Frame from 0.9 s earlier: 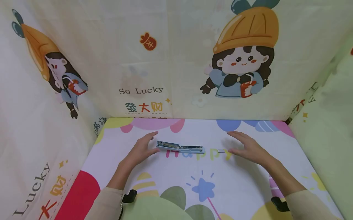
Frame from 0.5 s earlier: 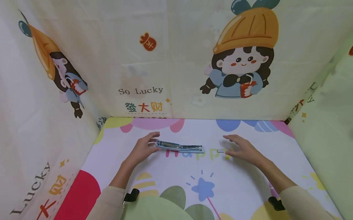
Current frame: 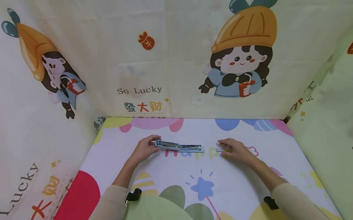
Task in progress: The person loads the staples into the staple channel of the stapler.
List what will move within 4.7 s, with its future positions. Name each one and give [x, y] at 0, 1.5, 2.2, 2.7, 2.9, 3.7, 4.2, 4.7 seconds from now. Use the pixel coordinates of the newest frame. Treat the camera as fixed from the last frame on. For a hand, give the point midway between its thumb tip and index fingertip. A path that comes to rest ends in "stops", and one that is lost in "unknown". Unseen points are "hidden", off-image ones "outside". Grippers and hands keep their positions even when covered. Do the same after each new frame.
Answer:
silver strip of staples: [220, 150] [218, 148] [206, 145] [196, 145] [192, 145] [187, 146] stops
right hand: [221, 149] [218, 150] [204, 147] [194, 147] [191, 147] [186, 148] stops

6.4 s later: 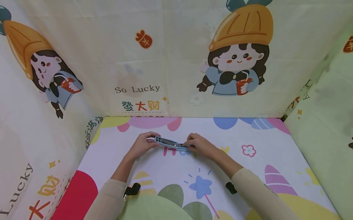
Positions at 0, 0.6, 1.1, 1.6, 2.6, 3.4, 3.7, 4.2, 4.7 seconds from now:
light blue stapler: [176, 146] [177, 146] [177, 146] [177, 146] [177, 146] [179, 145] [182, 145] [183, 145] [186, 144]
left hand: [159, 141] [159, 141] [159, 141] [159, 141] [159, 141] [165, 138] [171, 136] [175, 136] [181, 137]
right hand: [185, 150] [190, 150] [194, 150] [194, 149] [198, 150] stops

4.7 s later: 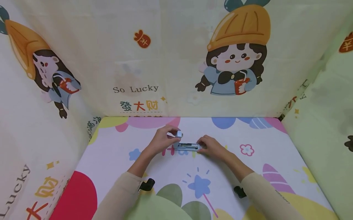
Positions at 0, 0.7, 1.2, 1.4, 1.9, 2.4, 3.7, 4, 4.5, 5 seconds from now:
left hand: [180, 137] [191, 140] [194, 143] [195, 143] [194, 144] [191, 144] [192, 146] [191, 145] [191, 145] [188, 140]
right hand: [197, 149] [198, 149] [198, 149] [198, 149] [198, 149] [199, 149] [199, 149] [199, 149] [199, 149] [203, 145]

